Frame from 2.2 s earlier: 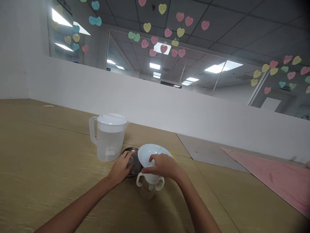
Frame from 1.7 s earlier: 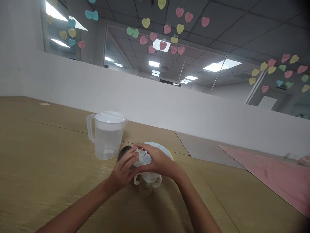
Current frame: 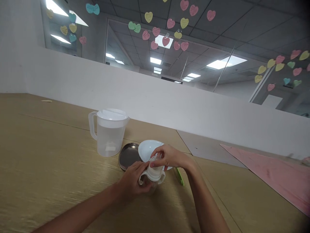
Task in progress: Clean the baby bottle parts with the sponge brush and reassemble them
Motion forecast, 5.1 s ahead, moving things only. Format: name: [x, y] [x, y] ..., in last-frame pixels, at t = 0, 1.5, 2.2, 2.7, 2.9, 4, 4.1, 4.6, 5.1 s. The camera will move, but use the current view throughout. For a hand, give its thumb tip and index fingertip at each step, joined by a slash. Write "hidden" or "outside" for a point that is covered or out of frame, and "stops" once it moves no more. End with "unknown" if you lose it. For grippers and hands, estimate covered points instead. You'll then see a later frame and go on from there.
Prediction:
clear bottle cap: [155, 162] [158, 163] [159, 164] [160, 164] [159, 164] [161, 163] [164, 157] [151, 159] [153, 161]
left hand: [150, 183]/[153, 165] [154, 186]/[156, 168] [155, 188]/[157, 169] [157, 194]/[158, 171] [157, 190]/[157, 170] [155, 187]/[157, 166] [155, 187]/[157, 166] [155, 187]/[154, 174] [155, 186]/[155, 173]
right hand: [149, 166]/[151, 161] [154, 170]/[157, 161] [156, 173]/[158, 162] [159, 176]/[155, 164] [159, 179]/[152, 161] [164, 172]/[157, 159] [166, 166]/[160, 153] [160, 158]/[151, 151] [159, 174]/[149, 155]

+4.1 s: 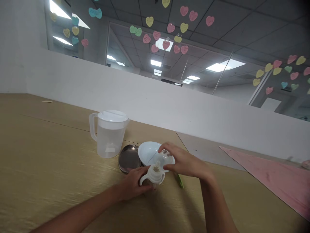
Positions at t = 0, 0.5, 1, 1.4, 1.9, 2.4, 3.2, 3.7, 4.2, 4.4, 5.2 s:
clear bottle cap: [164, 159] [150, 160] [152, 163] [159, 157] [157, 160] hidden hidden hidden [156, 158] [156, 158] hidden
white screw collar ring: [155, 173] [155, 173] [155, 173] [155, 173] [155, 173] [155, 172] [156, 172] [165, 145] [168, 147] [163, 152] [151, 161]
clear silicone nipple: [157, 167] [157, 167] [157, 167] [157, 167] [157, 167] [157, 167] [158, 166] [168, 139] [171, 141] [165, 147] [152, 157]
thin bottle straw with white weight: hidden hidden hidden hidden hidden hidden hidden [158, 164] [166, 159] [159, 160] hidden
left hand: [154, 189]/[156, 168] [154, 188]/[153, 176] [154, 187]/[154, 175] [154, 189]/[155, 168] [154, 189]/[156, 167] [154, 189]/[157, 169] [155, 190]/[157, 169] [153, 190]/[153, 164] [153, 190]/[153, 166] [154, 189]/[155, 167] [155, 189]/[157, 169]
right hand: [165, 168]/[160, 155] [160, 159]/[150, 153] [159, 175]/[148, 156] [160, 160]/[160, 151] [160, 163]/[155, 158] [152, 178]/[155, 167] [160, 167]/[153, 166] [169, 138]/[168, 135] [169, 139]/[168, 138] [164, 145]/[163, 144] [150, 150]/[152, 157]

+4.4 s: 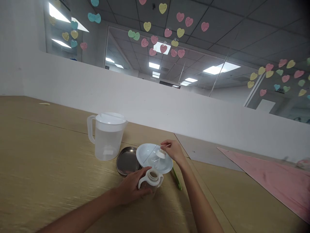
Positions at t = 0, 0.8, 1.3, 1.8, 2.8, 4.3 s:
white screw collar ring: [161, 154] [149, 163] [148, 163] [152, 155] [151, 160] [154, 154]
clear silicone nipple: [163, 149] [150, 159] [149, 158] hidden hidden hidden
right hand: [162, 147]/[161, 145] [148, 152]/[150, 159] [146, 150]/[146, 162] [150, 145]/[149, 152] [150, 145]/[147, 158] [151, 147]/[149, 152]

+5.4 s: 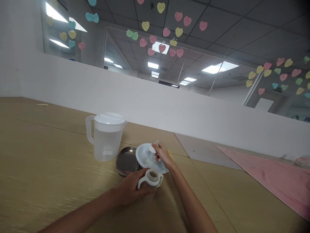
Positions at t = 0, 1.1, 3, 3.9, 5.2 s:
translucent plastic pitcher with lid: [108, 137] [108, 137] [119, 131] [124, 139] [116, 133]
white screw collar ring: [153, 149] [158, 152] [156, 165] stops
yellow sponge brush with green handle: [170, 155] [170, 155] [170, 155] [170, 155] [179, 168]
left hand: [152, 191]/[155, 172] [152, 192]/[155, 173] [121, 147]/[108, 130] [125, 150]/[121, 135] [117, 146]/[99, 132]
right hand: [152, 145]/[155, 148] [156, 142]/[157, 149] [184, 166]/[181, 168] [182, 167]/[180, 170] [173, 168]/[174, 175]

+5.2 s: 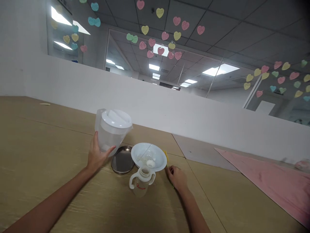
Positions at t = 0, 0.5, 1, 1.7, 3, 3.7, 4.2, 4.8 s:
translucent plastic pitcher with lid: [113, 131] [110, 133] [105, 134] stops
clear silicone nipple: hidden hidden hidden [144, 139] hidden [123, 157] stops
yellow sponge brush with green handle: [167, 164] [168, 164] [167, 164] [176, 154] [168, 153] stops
right hand: [167, 167]/[169, 174] [168, 168]/[169, 174] [168, 168]/[169, 173] [178, 164]/[175, 166] [173, 162]/[174, 161] [173, 163]/[173, 163] stops

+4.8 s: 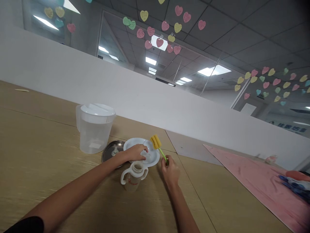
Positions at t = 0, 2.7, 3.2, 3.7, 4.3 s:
clear bottle cap: [144, 153] hidden [121, 144] stops
thin bottle straw with white weight: hidden [148, 155] [148, 155] [147, 144] [121, 150]

